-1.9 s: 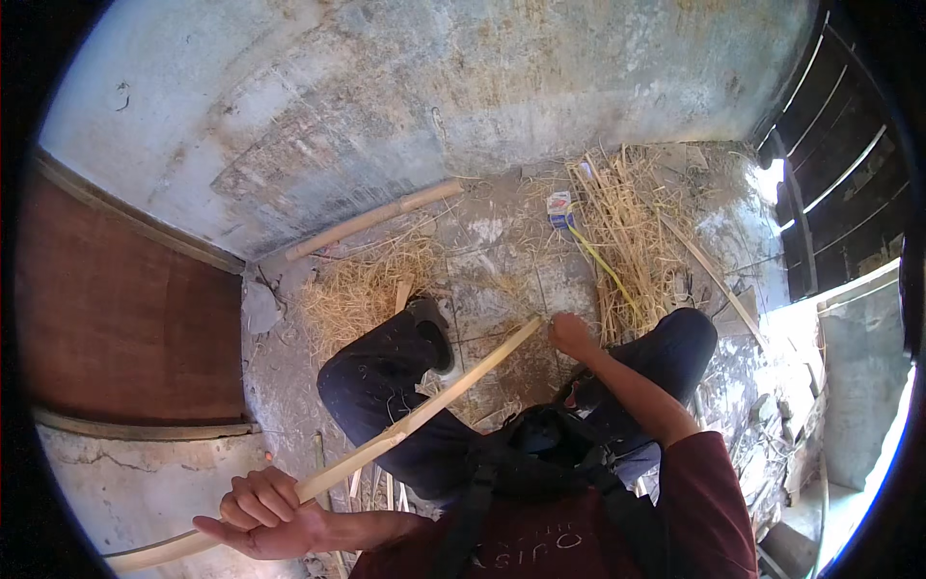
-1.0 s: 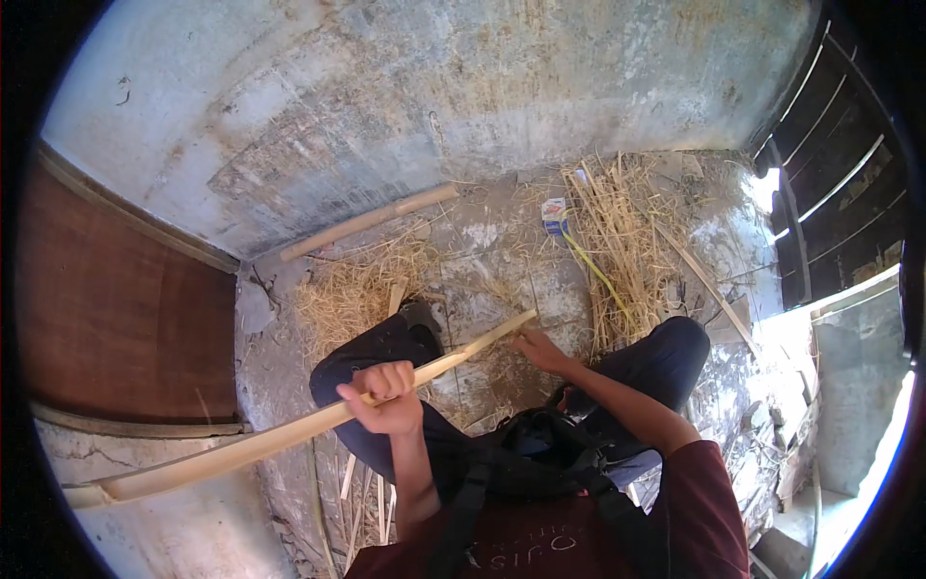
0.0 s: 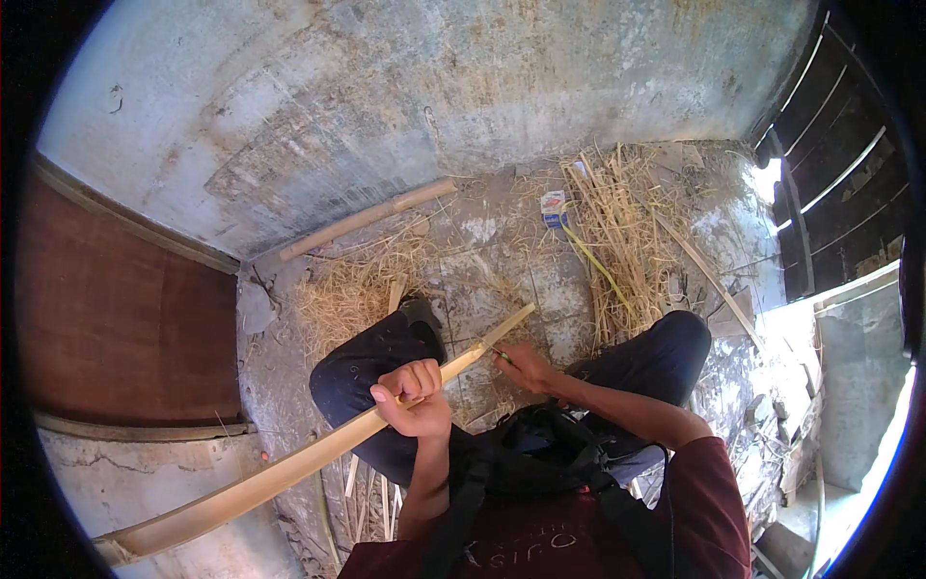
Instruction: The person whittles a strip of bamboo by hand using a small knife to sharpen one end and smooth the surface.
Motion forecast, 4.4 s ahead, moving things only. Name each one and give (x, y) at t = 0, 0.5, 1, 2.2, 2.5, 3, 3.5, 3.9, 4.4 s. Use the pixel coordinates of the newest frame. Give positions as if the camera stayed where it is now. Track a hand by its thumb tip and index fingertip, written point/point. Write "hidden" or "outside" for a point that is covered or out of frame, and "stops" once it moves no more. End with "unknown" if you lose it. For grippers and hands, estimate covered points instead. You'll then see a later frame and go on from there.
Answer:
long bamboo strip: (457, 365) (458, 363) (452, 362) (448, 369) (445, 365) (456, 367) (463, 361) (454, 367) (445, 388)
small green-handled knife: (499, 353) (495, 351) (493, 350) (519, 334) (505, 342) (497, 358) (506, 342) (501, 342) (527, 343)
left hand: (363, 392)/(409, 403) (361, 389)/(406, 402) (351, 385)/(396, 402) (361, 388)/(386, 412) (349, 395)/(378, 416) (393, 383)/(402, 407) (398, 380)/(412, 408) (379, 385)/(399, 410) (346, 402)/(364, 424)
right hand: (495, 362)/(497, 360) (493, 361)/(491, 351) (492, 359)/(497, 352) (520, 342)/(528, 341) (501, 350)/(504, 344) (493, 367)/(498, 360) (507, 356)/(510, 349) (508, 355)/(510, 347) (533, 355)/(539, 350)

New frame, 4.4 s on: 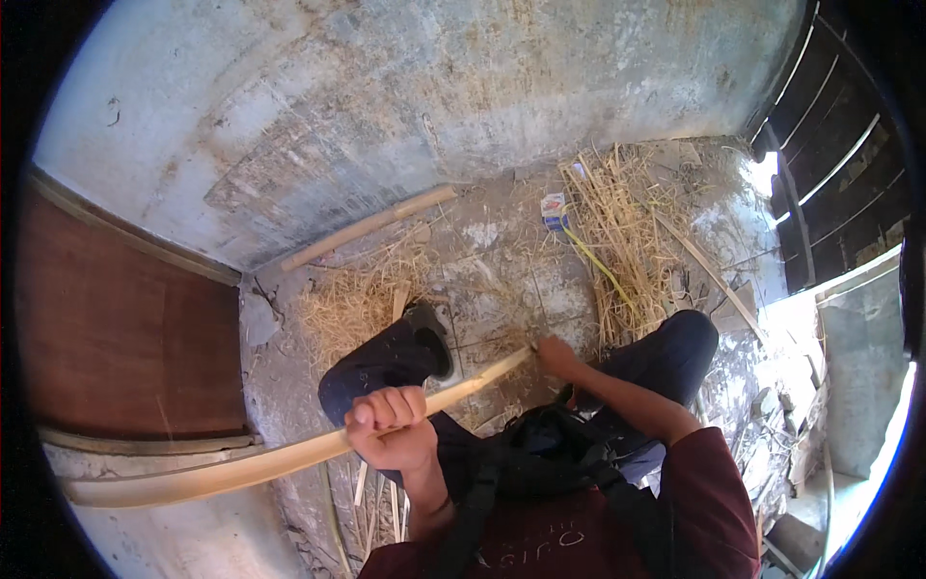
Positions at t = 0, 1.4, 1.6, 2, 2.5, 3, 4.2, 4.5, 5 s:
long bamboo strip: (456, 392) (460, 363) (464, 363) (472, 361) (474, 363) (477, 363) stops
small green-handled knife: (532, 346) (497, 347) (502, 345) (509, 350) (518, 346) (515, 355) stops
left hand: (357, 410)/(375, 431) (392, 394)/(402, 410) (403, 395)/(407, 409) (423, 400)/(424, 409) (436, 401)/(426, 410) (442, 400)/(431, 411) (436, 388)/(430, 409) (431, 382)/(430, 407) (439, 387)/(434, 412)
right hand: (539, 358)/(544, 353) (500, 355)/(494, 343) (503, 350)/(498, 341) (502, 343)/(501, 344) (511, 332)/(512, 336) (502, 344)/(503, 349) (500, 345)/(503, 349) (502, 344)/(504, 348) (511, 344)/(512, 348)

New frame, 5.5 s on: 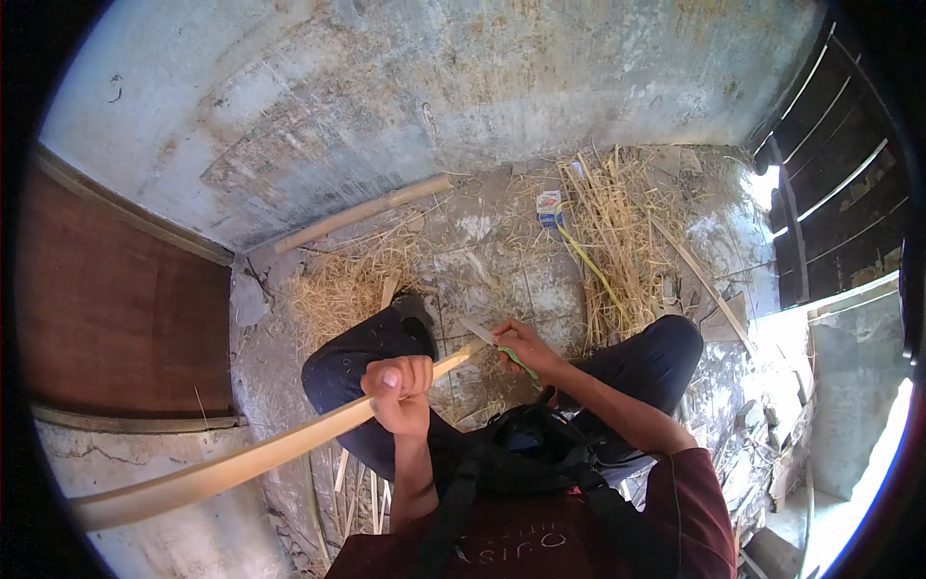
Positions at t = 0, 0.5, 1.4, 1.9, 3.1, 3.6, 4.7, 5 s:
long bamboo strip: (450, 362) (435, 357) (447, 344) (455, 353) (444, 361) (437, 363) (421, 362) (404, 364)
small green-handled knife: (499, 347) (491, 348) (492, 344) (495, 350) (495, 357) (502, 349) (505, 336) (511, 317)
left hand: (387, 371)/(396, 399) (346, 350)/(369, 379) (360, 410)/(395, 373) (375, 417)/(404, 405) (361, 438)/(398, 427) (359, 437)/(397, 423) (308, 436)/(331, 449) (272, 464)/(297, 469)
right hand: (496, 340)/(494, 336) (495, 357)/(488, 335) (488, 352)/(488, 337) (491, 360)/(497, 366) (498, 367)/(498, 360) (501, 356)/(506, 353) (501, 343)/(505, 336) (508, 323)/(502, 316)

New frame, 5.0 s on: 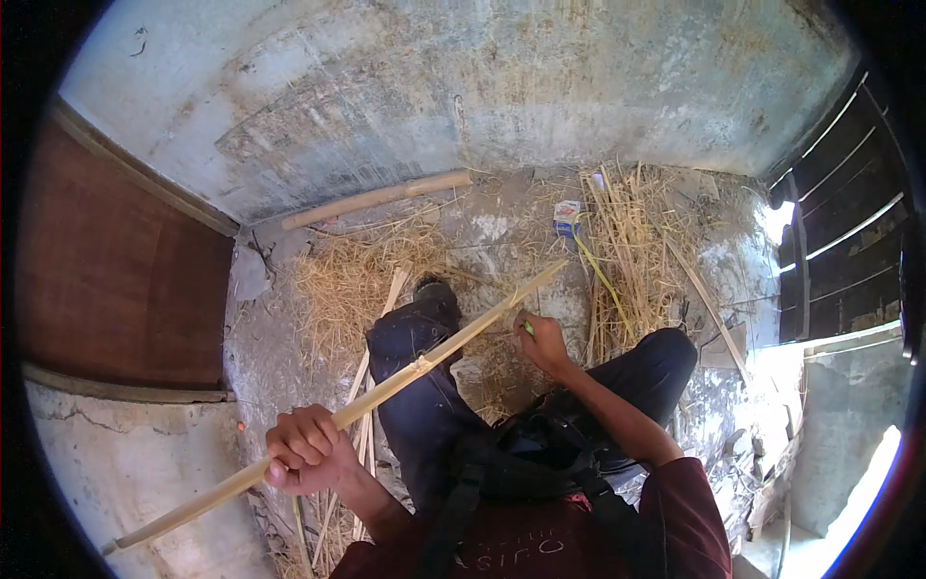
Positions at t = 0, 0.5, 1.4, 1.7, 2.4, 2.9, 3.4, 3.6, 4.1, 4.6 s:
long bamboo strip: (422, 365) (440, 357) (473, 329) (520, 306) (535, 267) (527, 272) (526, 268) (527, 269) (519, 264) (509, 272)
small green-handled knife: (524, 323) (555, 294) (597, 279) (600, 271) (578, 260) (584, 248) (576, 241) (578, 239) (602, 224) (617, 216)
left hand: (274, 461)/(298, 465) (294, 431)/(304, 424) (487, 382)/(462, 354) (529, 328)/(504, 316) (550, 277)/(526, 295) (538, 284)/(525, 298) (532, 283)/(515, 294) (533, 284)/(515, 297) (521, 283)/(507, 298) (506, 294)/(489, 310)
right hand: (520, 329)/(514, 321) (539, 309)/(522, 296) (560, 295)/(554, 278) (569, 290)/(568, 266) (574, 270)/(597, 249) (581, 264)/(599, 256) (574, 253)/(591, 257) (576, 253)/(593, 256) (606, 234)/(618, 244) (623, 224)/(634, 237)

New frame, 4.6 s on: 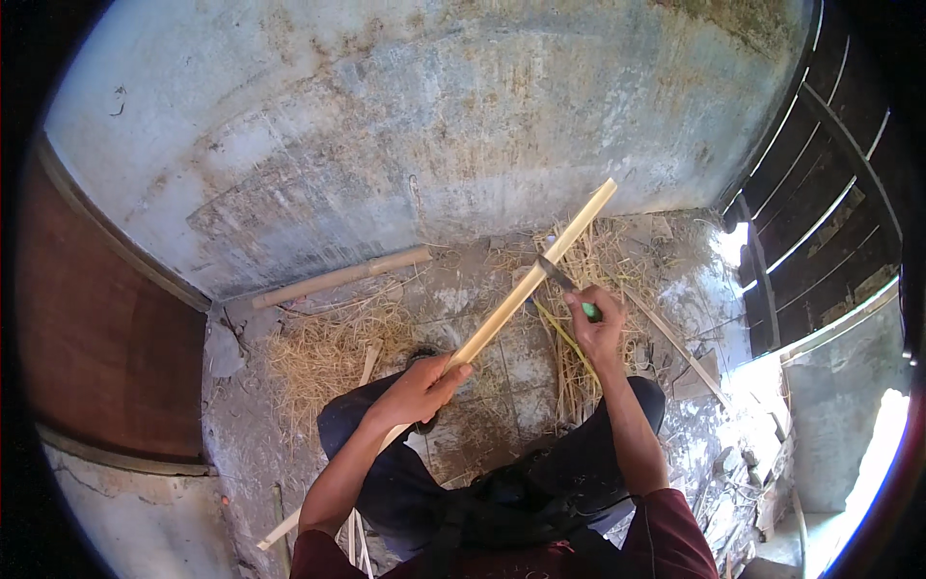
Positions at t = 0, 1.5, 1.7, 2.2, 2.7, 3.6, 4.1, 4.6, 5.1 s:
long bamboo strip: (469, 350) (499, 384) (491, 385) (460, 359) (471, 364) (483, 431) (484, 416) (447, 398) (449, 400)
small green-handled knife: (566, 284) (620, 294) (627, 292) (610, 296) (607, 300) (634, 297) (655, 291) (555, 321) (485, 374)
left hand: (468, 370)/(454, 386) (495, 411)/(477, 405) (489, 406)/(473, 402) (461, 386)/(449, 390) (472, 390)/(461, 394) (469, 483)/(437, 435) (445, 452)/(419, 458) (432, 451)/(417, 469) (435, 443)/(418, 462)
right hand: (572, 291)/(584, 301) (609, 292)/(599, 288) (608, 292)/(600, 289) (610, 298)/(613, 284) (600, 301)/(600, 284) (610, 297)/(598, 301) (635, 289)/(622, 285) (567, 329)/(573, 316) (496, 386)/(500, 371)

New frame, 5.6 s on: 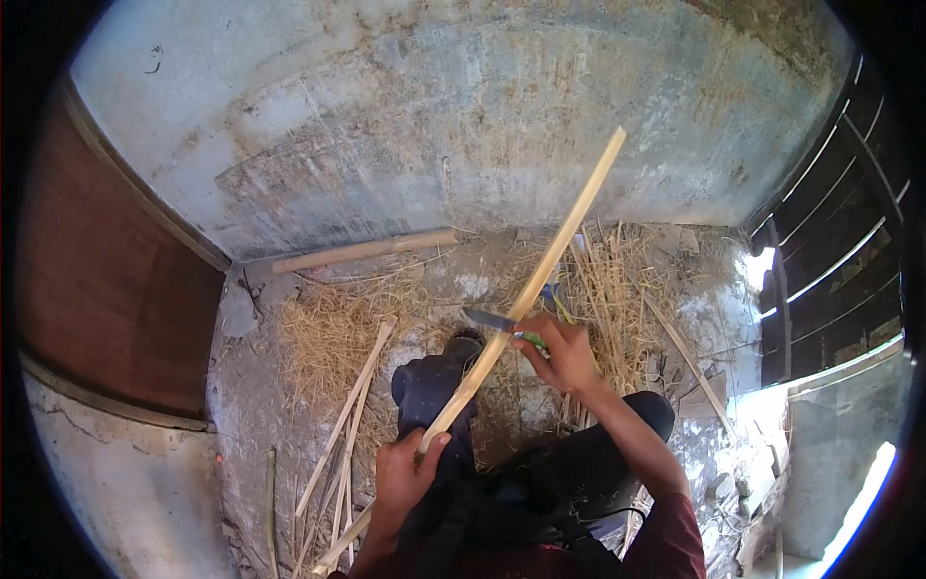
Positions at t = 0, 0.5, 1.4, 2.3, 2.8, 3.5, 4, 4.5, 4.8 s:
long bamboo strip: (470, 382) (456, 391) (449, 381) (454, 381) (452, 387) (443, 391) (448, 390) (443, 385) (445, 380)
small green-handled knife: (505, 326) (498, 341) (494, 345) (476, 368) (472, 372) (462, 378) (455, 374) (447, 369) (449, 364)
left hand: (444, 437)/(427, 451) (428, 448)/(418, 454) (425, 442)/(415, 445) (423, 436)/(423, 441) (425, 443)/(418, 448) (429, 435)/(412, 440) (429, 434)/(412, 432) stops
right hand: (514, 344)/(520, 329) (506, 354)/(513, 337) (505, 358)/(511, 343) (493, 380)/(494, 367) (491, 381)/(491, 366) (479, 392)/(483, 379) (473, 387)/(480, 379) (467, 381)/(473, 376) (469, 375)/(477, 371)

